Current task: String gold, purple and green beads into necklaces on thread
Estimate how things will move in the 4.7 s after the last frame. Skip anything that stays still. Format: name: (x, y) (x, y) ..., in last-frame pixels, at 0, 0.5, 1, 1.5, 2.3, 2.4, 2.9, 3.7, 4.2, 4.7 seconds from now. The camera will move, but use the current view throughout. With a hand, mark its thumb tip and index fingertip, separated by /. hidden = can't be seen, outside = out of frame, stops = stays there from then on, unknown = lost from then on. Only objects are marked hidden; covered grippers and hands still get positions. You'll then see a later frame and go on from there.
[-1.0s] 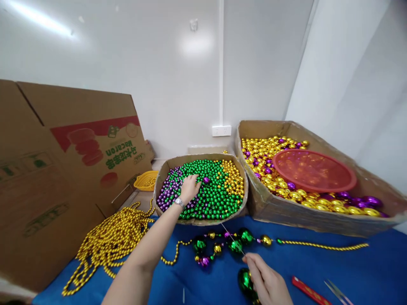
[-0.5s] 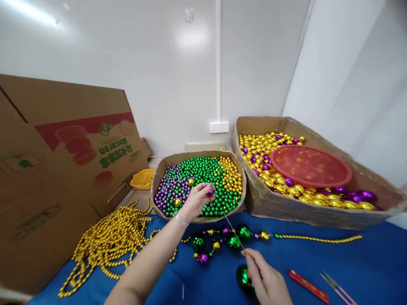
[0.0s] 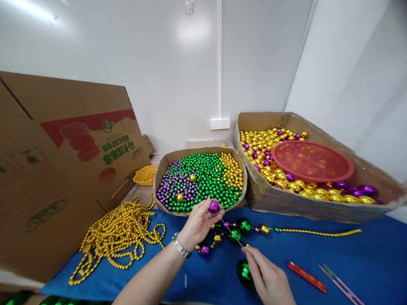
long beading needle: (232, 234) (237, 240) (238, 240) (239, 240) (238, 224) (238, 225) (237, 229) (237, 226) (229, 231) (231, 231)
gold, purple and green bead necklace: (223, 237) (232, 239) (233, 239) (234, 239) (221, 237) stops
medium purple bead: (214, 206) (223, 219) (223, 221) (224, 222) (247, 237) (247, 238) (244, 239) (247, 241) (239, 243) (240, 244)
small green bead: hidden hidden hidden hidden hidden hidden (223, 206) (238, 227) (229, 231) (230, 231)
medium gold bead: (180, 197) (180, 197) (180, 197) (180, 197) (180, 197) (180, 197) (180, 197) (180, 197) (205, 204) (214, 214)
left hand: (209, 197)/(217, 202) (222, 213)/(224, 212) (225, 217)/(224, 213) (227, 221)/(226, 215) (217, 196)/(221, 197) (218, 195)/(221, 195) (221, 205)/(220, 201) (208, 201)/(207, 189) (205, 200)/(208, 200) (216, 213)/(217, 206)
right hand: (250, 257)/(242, 249) (250, 257)/(241, 251) (252, 259)/(243, 251) (254, 261)/(245, 250) (258, 253)/(251, 246) (258, 254)/(251, 247) (256, 257)/(249, 247) (258, 258)/(251, 250) (251, 259)/(241, 250) (254, 261)/(244, 250)

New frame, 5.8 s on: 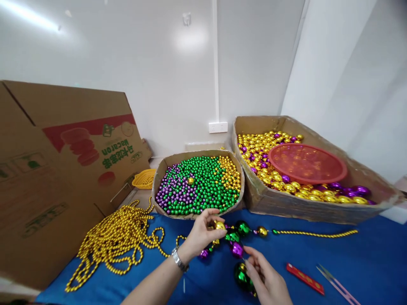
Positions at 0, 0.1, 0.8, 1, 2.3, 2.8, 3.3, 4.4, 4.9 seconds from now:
long beading needle: (231, 238) (232, 238) (232, 235) (231, 235) (238, 234) (238, 232) (229, 236) (229, 239) (259, 230)
gold, purple and green bead necklace: (223, 241) (225, 243) (219, 241) (218, 241) (225, 243) (218, 240) (217, 241) (220, 242) (245, 245)
medium purple bead: (237, 249) (239, 250) (242, 250) (241, 251) (251, 250) (247, 248) (237, 250) (240, 253) (272, 246)
small green bead: (230, 238) (232, 239) (235, 239) (234, 239) (239, 237) (240, 236) (231, 239) (232, 241) (263, 235)
medium gold bead: (220, 227) (222, 229) (226, 228) (226, 229) (232, 225) (233, 225) (224, 229) (222, 231) (254, 226)
small purple bead: hidden hidden (189, 194) (204, 203) outside hidden hidden hidden hidden
small purple bead: hidden hidden hidden hidden hidden hidden (181, 188) (212, 216) (246, 219)
left hand: (227, 233)/(221, 213) (229, 237)/(223, 215) (193, 195)/(195, 194) (202, 202)/(206, 200) outside (190, 194)/(193, 193) (183, 193)/(183, 191) (212, 215)/(212, 212) (246, 212)/(245, 210)
right hand: (247, 260)/(243, 249) (247, 258)/(244, 247) (249, 255)/(247, 247) (248, 256)/(247, 248) (252, 250)/(251, 245) (253, 256)/(252, 247) (245, 257)/(244, 249) (248, 261)/(246, 250) (280, 252)/(279, 243)

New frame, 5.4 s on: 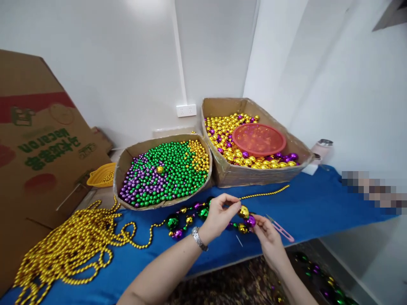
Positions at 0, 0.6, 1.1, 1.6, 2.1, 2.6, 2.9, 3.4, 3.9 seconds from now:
long beading needle: (244, 210) (243, 199) (247, 187) (244, 184) (277, 180) (256, 197) (246, 197) (242, 195) (273, 191)
gold, purple and green bead necklace: (219, 222) (221, 220) (217, 226) (215, 226) (206, 221) (202, 225) (195, 232) (192, 228) (196, 222)
medium purple bead: (251, 220) (244, 213) (238, 216) (231, 219) (224, 223) stops
medium gold bead: (244, 212) (240, 203) (239, 211) (238, 219) (238, 227) stops
small purple bead: (240, 204) (241, 197) (241, 207) (241, 216) (241, 223) stops
left hand: (241, 202)/(240, 202) (240, 189)/(239, 192) (243, 186)/(242, 190) (242, 180)/(241, 182) (228, 245)/(226, 220) (187, 248)/(189, 231) (180, 262)/(181, 240) (174, 246)/(173, 236) (165, 235)/(163, 236)
right hand: (254, 221)/(252, 215) (247, 217)/(244, 212) (242, 201)/(237, 196) (242, 198)/(239, 199) (270, 191)/(267, 194) (250, 208)/(247, 212) (245, 208)/(241, 210) (243, 208)/(239, 209) (271, 200)/(268, 202)

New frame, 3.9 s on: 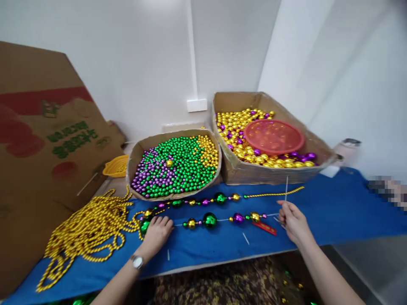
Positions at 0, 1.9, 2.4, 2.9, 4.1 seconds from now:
long beading needle: (286, 191) hidden hidden (205, 232) (214, 235)
large green bead: hidden hidden outside (155, 223) (201, 224)
left hand: (173, 225)/(171, 226) outside outside (147, 223)/(154, 210) (201, 226)/(197, 214)

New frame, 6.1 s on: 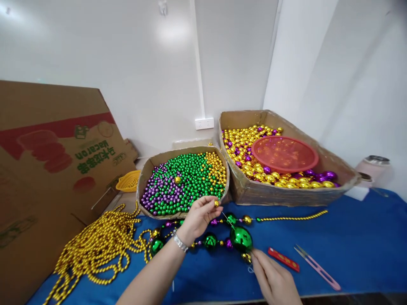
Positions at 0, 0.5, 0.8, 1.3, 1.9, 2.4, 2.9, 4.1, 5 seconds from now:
long beading needle: (233, 226) (235, 229) (249, 230) (260, 243) (273, 208) (363, 205) (355, 211) (372, 206) (301, 211)
gold, purple and green bead necklace: (207, 237) (207, 237) (207, 237) (207, 237) (208, 234) (207, 231) (200, 229) (195, 233) (217, 231)
large green bead: (241, 240) (242, 241) (253, 234) (262, 255) (268, 257) (255, 242) (244, 240) (240, 243) (240, 243)
small gold bead: (217, 203) (222, 211) (238, 218) hidden hidden (258, 243) stops
left hand: (215, 201)/(216, 199) (220, 209)/(219, 208) (241, 219)/(237, 212) (256, 233)/(257, 237) (279, 257)/(277, 234) (265, 254)/(261, 242) (257, 251)/(248, 237) (227, 250)/(232, 233) (252, 158)/(254, 159)
right hand: (256, 259)/(247, 253) (257, 262)/(248, 253) (268, 251)/(262, 244) (277, 253)/(269, 245) (280, 231)/(272, 230) (347, 221)/(334, 219) (341, 225)/(329, 222) (354, 228)/(338, 222) (310, 236)/(298, 229)

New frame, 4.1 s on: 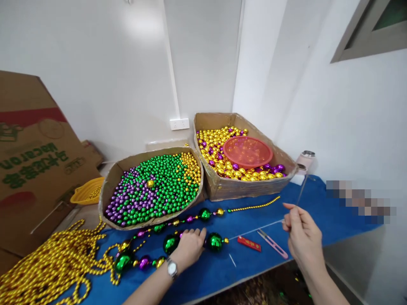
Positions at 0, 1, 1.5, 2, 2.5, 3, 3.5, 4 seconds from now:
long beading needle: (302, 190) (260, 200) (247, 200) (235, 200) (214, 201) (206, 211) stops
gold, purple and green bead necklace: (170, 237) (192, 230) stops
medium purple bead: hidden hidden (220, 153) (219, 151) (195, 183) (191, 190) (190, 189) (193, 193)
left hand: (202, 247)/(206, 229) (222, 157)/(224, 158) (220, 161)/(219, 158) (219, 152)/(220, 148) (194, 181)/(198, 177) (189, 186)/(191, 187) (188, 187)/(189, 188) (197, 194)/(194, 193)
right hand: (292, 208)/(283, 205) (266, 220)/(258, 216) unknown

